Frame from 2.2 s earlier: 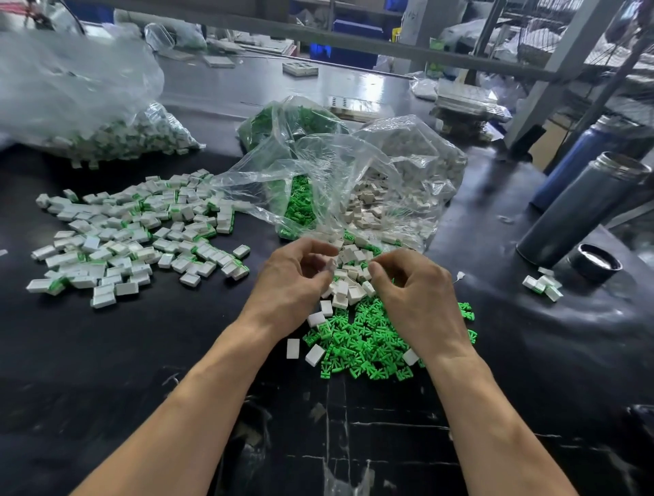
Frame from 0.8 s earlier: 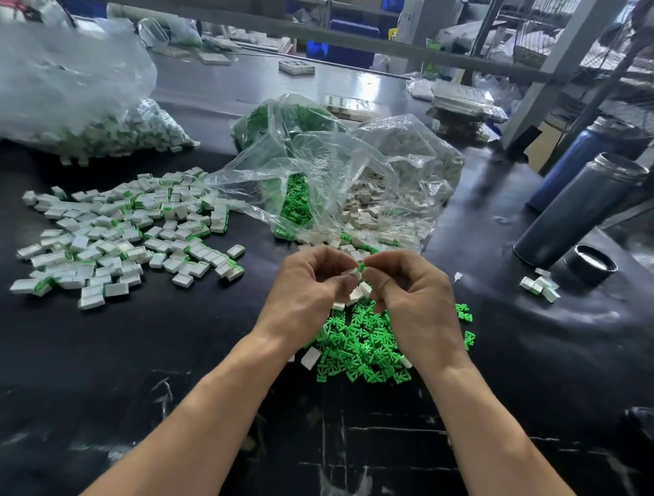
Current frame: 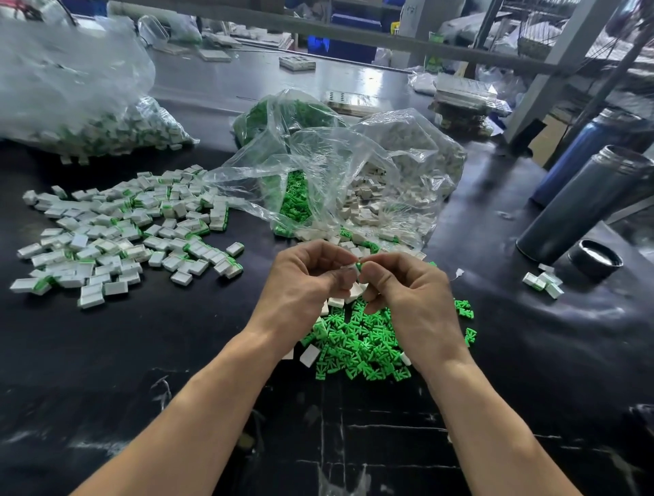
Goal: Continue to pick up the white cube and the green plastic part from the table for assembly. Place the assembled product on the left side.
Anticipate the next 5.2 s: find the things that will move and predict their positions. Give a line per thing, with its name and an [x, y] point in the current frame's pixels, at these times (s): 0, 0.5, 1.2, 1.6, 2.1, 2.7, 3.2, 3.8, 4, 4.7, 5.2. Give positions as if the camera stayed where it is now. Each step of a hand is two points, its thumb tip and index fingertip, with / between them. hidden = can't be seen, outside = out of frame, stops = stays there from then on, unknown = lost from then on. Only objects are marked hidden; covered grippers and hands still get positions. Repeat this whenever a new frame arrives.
white plastic cube: [350, 267] [349, 274] [346, 274] [345, 275] [367, 280] [365, 273] [366, 273] [362, 271] [360, 271] [341, 263] [335, 270]
green plastic clip: [359, 266] [354, 269] hidden hidden [376, 281] [374, 272] [373, 272] [361, 267] [358, 266] [346, 261] hidden
left hand: [354, 274]/[353, 265] [345, 283]/[350, 278] [341, 285]/[351, 280] [342, 284]/[347, 278] [369, 286]/[369, 282] [368, 278]/[366, 278] [369, 279]/[368, 275] [367, 276]/[367, 272] [369, 275]/[366, 272] [346, 267]/[342, 264] [346, 275]/[341, 264]
right hand: [366, 268]/[361, 268] [359, 277]/[355, 276] [354, 279]/[348, 281] [354, 280]/[347, 281] [383, 249]/[347, 294] [387, 246]/[350, 291] [380, 245]/[349, 292] [384, 248]/[342, 276] [383, 248]/[342, 281] [354, 254]/[350, 263] [368, 256]/[359, 278]

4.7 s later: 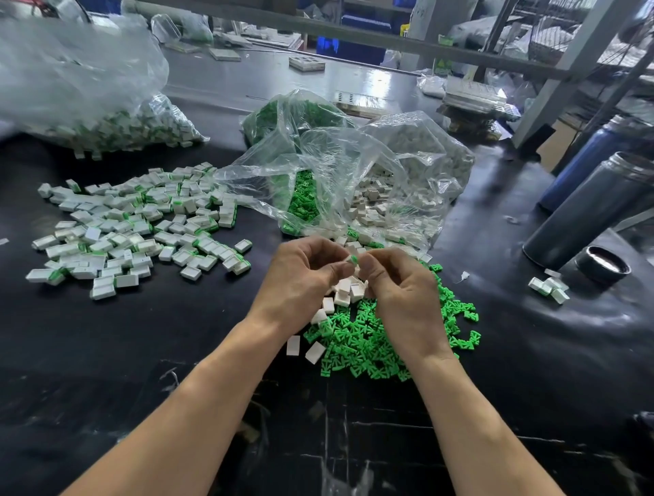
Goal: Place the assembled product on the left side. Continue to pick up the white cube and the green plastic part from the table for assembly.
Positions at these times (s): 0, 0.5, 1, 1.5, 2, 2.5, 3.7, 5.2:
white plastic cube: [349, 262] [343, 268] hidden hidden hidden [247, 254] stops
green plastic clip: [354, 260] hidden hidden hidden hidden [252, 259] stops
white plastic cube: hidden hidden hidden hidden hidden [331, 283] [357, 265] [354, 274]
green plastic clip: hidden hidden hidden hidden hidden hidden [370, 264] [361, 274]
left hand: [354, 266]/[350, 263] [353, 274]/[348, 263] [271, 261]/[268, 253] [245, 252]/[249, 242] [288, 257]/[291, 252] [337, 287]/[329, 285] [363, 265]/[355, 266] [355, 284]/[356, 273]
right hand: [362, 253]/[357, 263] [375, 256]/[366, 277] [390, 247]/[394, 309] [391, 274]/[391, 279] [387, 284]/[391, 282] [384, 287]/[387, 286] [378, 264]/[376, 263] [366, 271]/[366, 272]

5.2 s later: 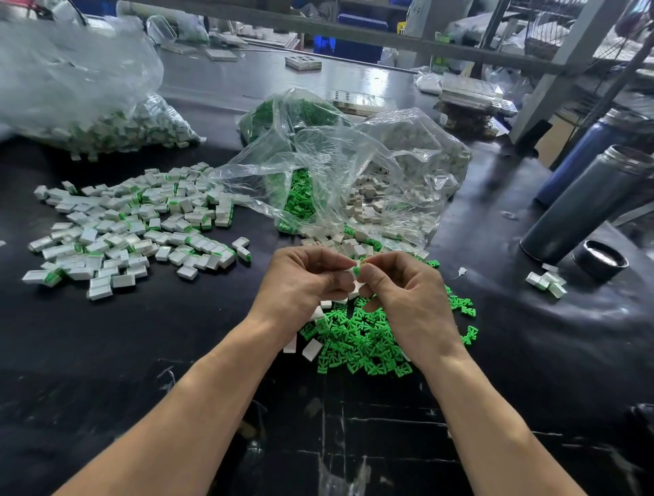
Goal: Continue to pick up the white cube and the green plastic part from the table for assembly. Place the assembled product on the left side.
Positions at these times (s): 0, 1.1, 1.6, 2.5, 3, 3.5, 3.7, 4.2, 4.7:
white plastic cube: [349, 271] [351, 271] [350, 272] [370, 270] [375, 270] [363, 268] [361, 267] [350, 257] [349, 263]
green plastic clip: [357, 271] [357, 272] [364, 271] [378, 269] [380, 269] [370, 263] [367, 260] [357, 254] [354, 262]
left hand: [351, 280]/[352, 270] [347, 280]/[353, 276] [342, 278]/[353, 274] [375, 273]/[370, 273] [383, 275]/[379, 271] [371, 270]/[372, 268] [367, 271]/[370, 269] [360, 259]/[354, 256] [359, 270]/[358, 259]
right hand: [362, 268]/[362, 268] [362, 275]/[360, 275] [360, 277]/[356, 277] [388, 241]/[351, 297] [389, 246]/[352, 291] [385, 240]/[343, 272] [385, 240]/[344, 270] [387, 237]/[358, 271] [360, 259]/[359, 264]

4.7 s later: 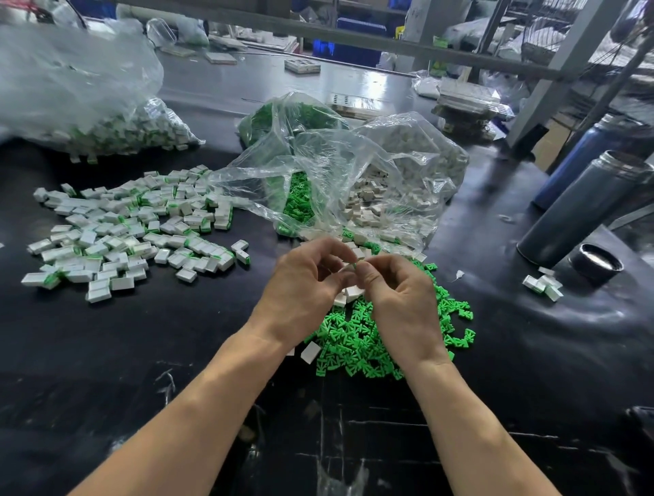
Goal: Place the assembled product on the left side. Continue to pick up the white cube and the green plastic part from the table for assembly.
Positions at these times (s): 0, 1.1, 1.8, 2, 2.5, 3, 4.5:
white plastic cube: [347, 266] [236, 268] stops
green plastic clip: [353, 265] [242, 264] stops
white plastic cube: hidden hidden [337, 282] [339, 267] [342, 264] [346, 268] [349, 277]
left hand: [357, 273]/[356, 262] [332, 277]/[343, 269] [347, 284]/[342, 277] [348, 268]/[344, 262] [356, 266]/[345, 269] [352, 275]/[350, 265] [351, 282]/[355, 272]
right hand: [358, 262]/[357, 267] [372, 289]/[376, 292] [366, 305]/[373, 311] [359, 304]/[370, 305] [360, 293]/[369, 296] [363, 274]/[366, 258] [363, 274]/[361, 281]

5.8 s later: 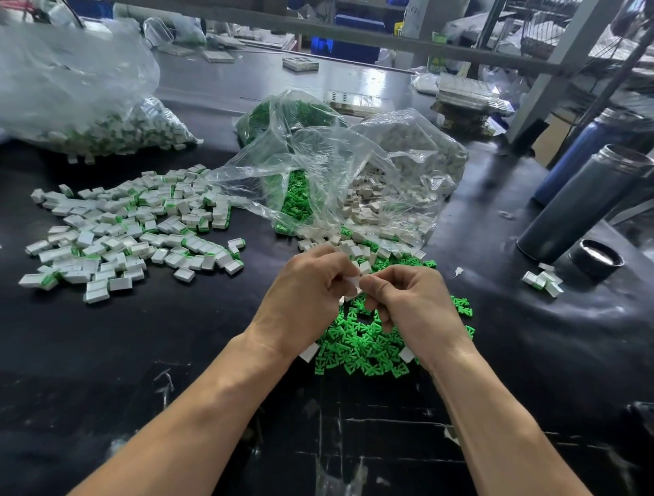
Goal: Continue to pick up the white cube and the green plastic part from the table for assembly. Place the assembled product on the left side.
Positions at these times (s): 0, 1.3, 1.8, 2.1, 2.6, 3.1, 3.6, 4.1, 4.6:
white plastic cube: [353, 282] [368, 272] [371, 274] [368, 272] [354, 264] [354, 271] [300, 263] hidden hidden
green plastic clip: hidden [375, 269] [369, 267] [365, 265] [359, 263] hidden hidden hidden hidden
left hand: [350, 283]/[357, 277] [373, 278]/[366, 276] [378, 276]/[374, 277] [376, 275]/[372, 276] [362, 271]/[358, 267] [368, 275]/[362, 268] [316, 263]/[312, 258] [235, 250]/[238, 237] [307, 258]/[297, 246]
right hand: [361, 278]/[362, 290] [384, 243]/[347, 295] [390, 255]/[348, 272] [387, 255]/[348, 284] [373, 248]/[360, 272] [365, 259]/[360, 271] [367, 263]/[367, 278] [372, 270]/[374, 274] [368, 285]/[378, 282]

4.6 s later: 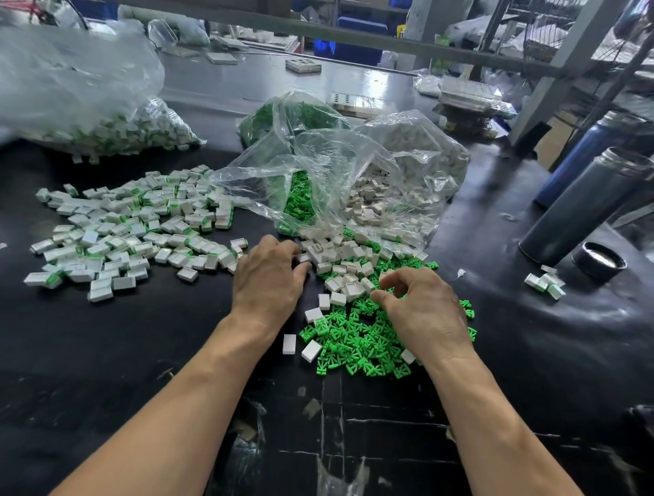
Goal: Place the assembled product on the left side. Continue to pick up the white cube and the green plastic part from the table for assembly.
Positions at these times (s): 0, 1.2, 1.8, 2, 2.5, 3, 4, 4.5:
white plastic cube: hidden [346, 263] [350, 267] [354, 270] [351, 271] [353, 267] [352, 278] [366, 270]
green plastic clip: hidden [369, 257] [367, 261] [363, 264] [360, 272] [363, 261] [371, 267] [375, 270]
left hand: [310, 259]/[299, 247] [351, 262]/[348, 256] [352, 268]/[351, 264] [355, 272]/[355, 266] [349, 276]/[355, 265] [354, 273]/[354, 266] [345, 285]/[356, 278] [368, 273]/[365, 270]
right hand: [370, 286]/[380, 283] [378, 258]/[372, 255] [372, 266]/[372, 256] [370, 267]/[366, 260] [361, 270]/[359, 263] [362, 266]/[366, 261] [359, 281]/[356, 283] [394, 241]/[356, 297]

